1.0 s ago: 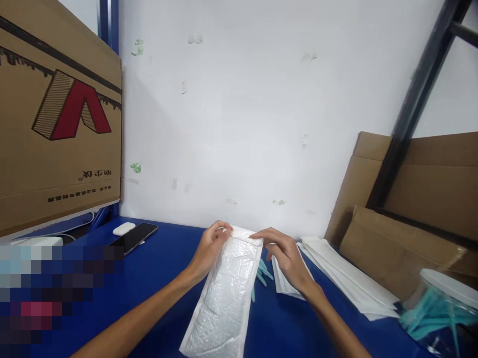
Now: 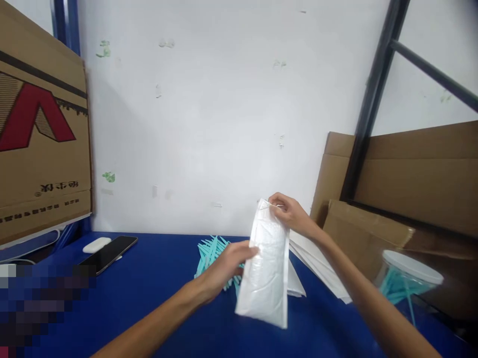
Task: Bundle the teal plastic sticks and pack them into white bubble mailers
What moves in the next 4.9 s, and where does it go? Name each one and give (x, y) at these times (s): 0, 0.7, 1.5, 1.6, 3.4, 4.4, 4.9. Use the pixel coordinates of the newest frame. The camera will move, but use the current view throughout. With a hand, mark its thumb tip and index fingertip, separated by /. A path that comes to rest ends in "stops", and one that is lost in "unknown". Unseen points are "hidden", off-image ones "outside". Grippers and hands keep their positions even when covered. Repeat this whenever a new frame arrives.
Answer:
white bubble mailer: (266, 264) (280, 260) (274, 260) stops
left hand: (263, 250)/(272, 255) (281, 306)/(296, 280) (197, 236)/(200, 240) (200, 239)/(200, 244) (191, 257)/(190, 258) unknown
right hand: (271, 208)/(268, 208) (274, 234)/(273, 231) (298, 237)/(304, 228) (296, 234)/(302, 223) (246, 272)/(252, 273) (253, 244)/(252, 245) (256, 240)/(254, 241)

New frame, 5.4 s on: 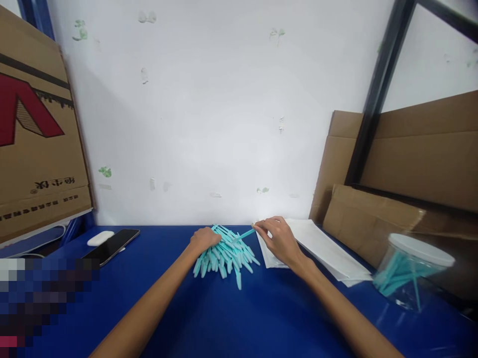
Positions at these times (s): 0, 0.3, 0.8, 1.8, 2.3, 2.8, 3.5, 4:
bundle of teal plastic sticks: (207, 248) (205, 247) (195, 239) (208, 233) (200, 249) (203, 245) (210, 250) (211, 250)
teal plastic stick: (243, 237) (242, 239) (238, 266) (226, 287) stops
left hand: (221, 235)/(212, 239) (218, 239)/(212, 240) (207, 232)/(203, 238) (223, 220)/(220, 236) (218, 248)/(208, 257) (218, 234)/(217, 256) (224, 239)/(220, 258) (221, 237)/(223, 254)
right hand: (257, 227)/(254, 229) (257, 226)/(255, 229) (249, 237)/(249, 246) (214, 230)/(209, 238) (211, 230)/(216, 243) (220, 225)/(216, 233) (217, 227)/(216, 233) unknown

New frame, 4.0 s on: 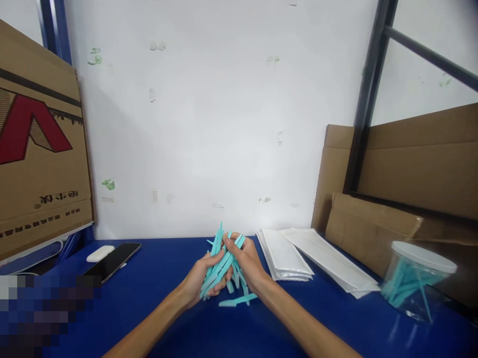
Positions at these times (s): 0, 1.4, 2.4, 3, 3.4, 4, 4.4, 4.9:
bundle of teal plastic sticks: (219, 264) (191, 253) (196, 254) (212, 255) (230, 271) (235, 286) (233, 293) (238, 295)
left hand: (228, 249)/(230, 267) (203, 255)/(194, 263) (211, 248)/(205, 255) (229, 260)/(217, 268) (252, 289)/(239, 288) (259, 299)/(245, 295) (256, 298)/(245, 291) (259, 301)/(251, 301)

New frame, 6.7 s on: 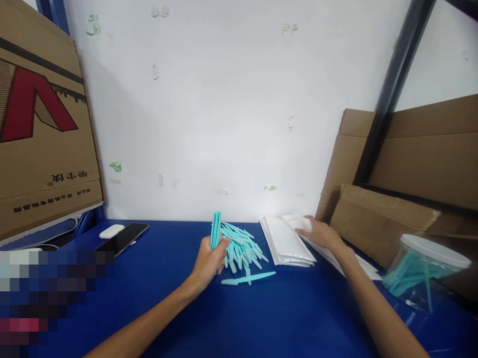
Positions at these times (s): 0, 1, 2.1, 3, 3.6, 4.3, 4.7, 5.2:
white bubble mailer: (329, 249) (252, 244) (253, 247) (256, 243) (275, 216) (263, 228) (253, 261) (248, 278)
bundle of teal plastic sticks: (215, 242) (192, 224) (201, 225) (204, 225) hidden hidden hidden hidden
left hand: (234, 236)/(220, 248) (198, 208)/(207, 228) (210, 213)/(219, 208) (224, 216)/(224, 226) (276, 179)/(258, 173) (257, 238)/(264, 220) (248, 244)/(260, 232) (248, 228)/(249, 219)
right hand: (298, 228)/(306, 217) (240, 256)/(232, 236) (234, 254)/(231, 233) (241, 243)/(239, 228) (275, 208)/(279, 198) (291, 203)/(279, 198) (279, 213)/(260, 210) (262, 219)/(256, 214)

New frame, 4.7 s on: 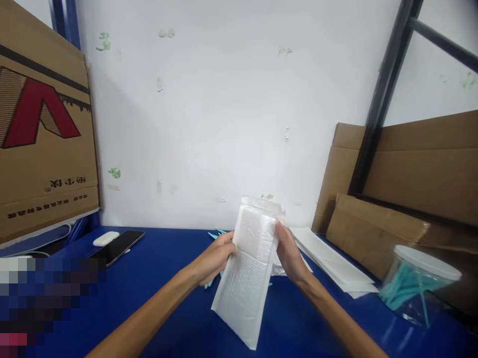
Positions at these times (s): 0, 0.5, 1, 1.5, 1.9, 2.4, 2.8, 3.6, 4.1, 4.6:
white bubble mailer: (249, 271) (244, 289) (246, 295) (239, 303) (227, 310) (241, 271) (277, 241) (284, 241) (281, 245) (285, 246)
left hand: (244, 254)/(256, 242) (244, 238)/(246, 229) (236, 227)/(236, 219) (235, 230)/(234, 232) (243, 243)/(243, 242) (247, 239)/(271, 264) (255, 250)/(268, 260) (300, 257)/(279, 246) (298, 258)/(280, 245) (293, 277)/(282, 245)
right hand: (275, 223)/(257, 219) (258, 229)/(252, 223) (262, 228)/(256, 222) (275, 236)/(259, 238) (260, 248)/(253, 245) (272, 224)/(268, 222) (303, 206)/(301, 203) (264, 213)/(267, 209) (265, 222)/(266, 218) (283, 225)/(288, 233)

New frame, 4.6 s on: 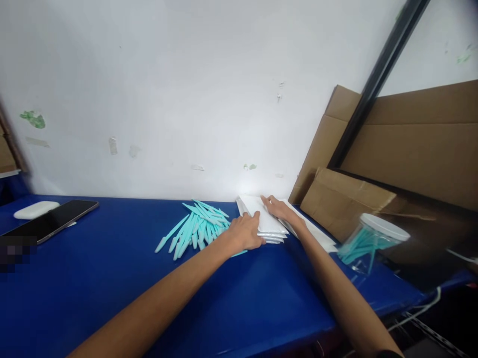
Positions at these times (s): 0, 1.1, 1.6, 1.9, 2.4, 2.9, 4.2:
bundle of teal plastic sticks: (181, 233) (177, 239) (177, 239) (171, 226) (162, 214) (191, 234) (194, 218)
left hand: (268, 245)/(259, 216) (194, 232)/(180, 226) (188, 238)/(180, 226) (171, 241)/(172, 233) (169, 220)/(168, 217) (202, 238)/(199, 235) (207, 197)/(206, 215)
right hand: (263, 197)/(267, 205) (208, 230)/(202, 221) (201, 242)/(193, 233) (203, 241)/(194, 232) (210, 224)/(202, 210) (215, 219)/(215, 196) (206, 205)/(205, 221)

